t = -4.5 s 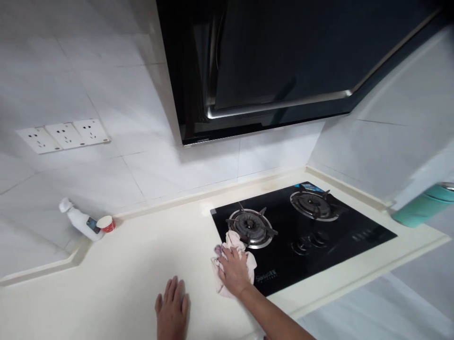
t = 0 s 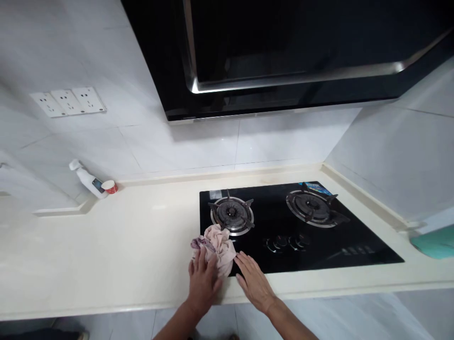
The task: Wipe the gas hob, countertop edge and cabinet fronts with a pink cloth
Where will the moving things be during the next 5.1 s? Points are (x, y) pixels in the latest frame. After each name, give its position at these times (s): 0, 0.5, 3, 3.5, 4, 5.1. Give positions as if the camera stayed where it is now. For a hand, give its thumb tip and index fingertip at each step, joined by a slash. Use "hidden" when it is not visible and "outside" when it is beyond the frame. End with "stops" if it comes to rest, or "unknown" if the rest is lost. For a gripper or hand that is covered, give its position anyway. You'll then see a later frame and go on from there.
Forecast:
pink cloth with purple print: (214, 250) (204, 243) (186, 235) (164, 242) (207, 233) (190, 249)
left hand: (217, 275)/(214, 258) (206, 255)/(205, 241) (195, 251)/(194, 241) (170, 251)/(172, 239) (224, 254)/(222, 242) (198, 259)/(202, 248)

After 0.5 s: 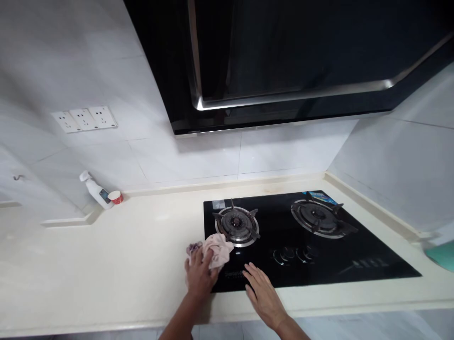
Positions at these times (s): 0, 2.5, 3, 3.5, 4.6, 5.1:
pink cloth with purple print: (211, 253) (192, 245) (170, 252) (214, 243) (196, 260) (171, 236)
left hand: (212, 267)/(211, 251) (201, 262)/(200, 252) (176, 262)/(177, 250) (230, 266)/(228, 253) (204, 271)/(207, 259) (183, 239)/(181, 232)

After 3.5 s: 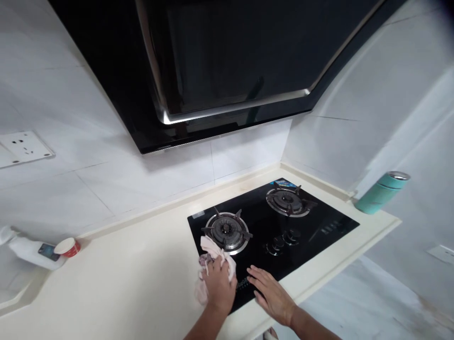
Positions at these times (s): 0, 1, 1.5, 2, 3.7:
pink cloth with purple print: (215, 265) (202, 292) (165, 275) (184, 336) (175, 326)
left hand: (236, 282)/(230, 268) (211, 301)/(210, 285) (177, 273)/(172, 265) outside outside/(190, 318)

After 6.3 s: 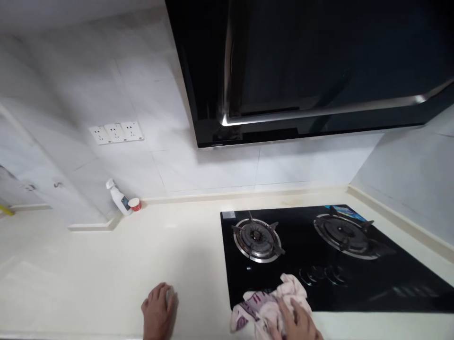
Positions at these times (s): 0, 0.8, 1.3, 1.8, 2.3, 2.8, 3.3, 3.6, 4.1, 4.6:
pink cloth with purple print: (272, 309) (228, 266) (190, 271) (199, 264) (204, 255) (130, 308) (191, 324) (219, 323) (139, 321) (140, 268)
left hand: (169, 295)/(170, 288) (171, 297)/(172, 290) (167, 297)/(165, 283) (214, 286)/(209, 259) (223, 260)/(218, 245) (146, 301)/(146, 286) outside/(213, 329) outside/(246, 314) outside/(148, 311) (155, 256)/(146, 250)
right hand: (272, 321)/(278, 299) (217, 273)/(219, 260) (203, 276)/(205, 264) (244, 295)/(241, 279) stops

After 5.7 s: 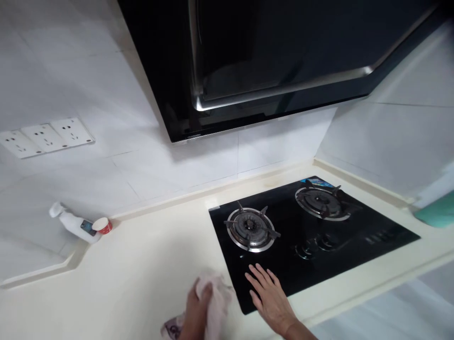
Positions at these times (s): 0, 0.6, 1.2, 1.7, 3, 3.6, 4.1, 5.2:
pink cloth with purple print: (206, 306) (221, 264) (215, 274) (281, 269) (325, 206) (291, 225) (284, 206) (285, 210)
left hand: (210, 287)/(210, 281) (230, 266)/(221, 249) (176, 297)/(173, 286) (178, 294)/(174, 285) unknown
right hand: (253, 291)/(244, 276) (255, 292)/(245, 275) (203, 280)/(208, 254) (286, 271)/(280, 257) (332, 197)/(327, 190) (285, 232)/(280, 218) (270, 202)/(271, 199) (277, 207)/(275, 204)

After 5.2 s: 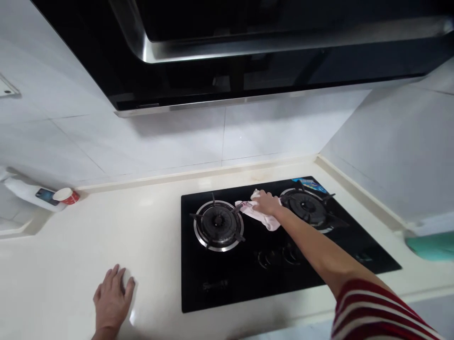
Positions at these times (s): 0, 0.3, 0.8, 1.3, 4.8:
pink cloth with purple print: (261, 210) (262, 235) (265, 232) (272, 234) (286, 232)
right hand: (252, 205)/(253, 201) (253, 250)/(248, 243) (250, 233)/(250, 225) (258, 242)/(260, 224) (260, 224)/(255, 218)

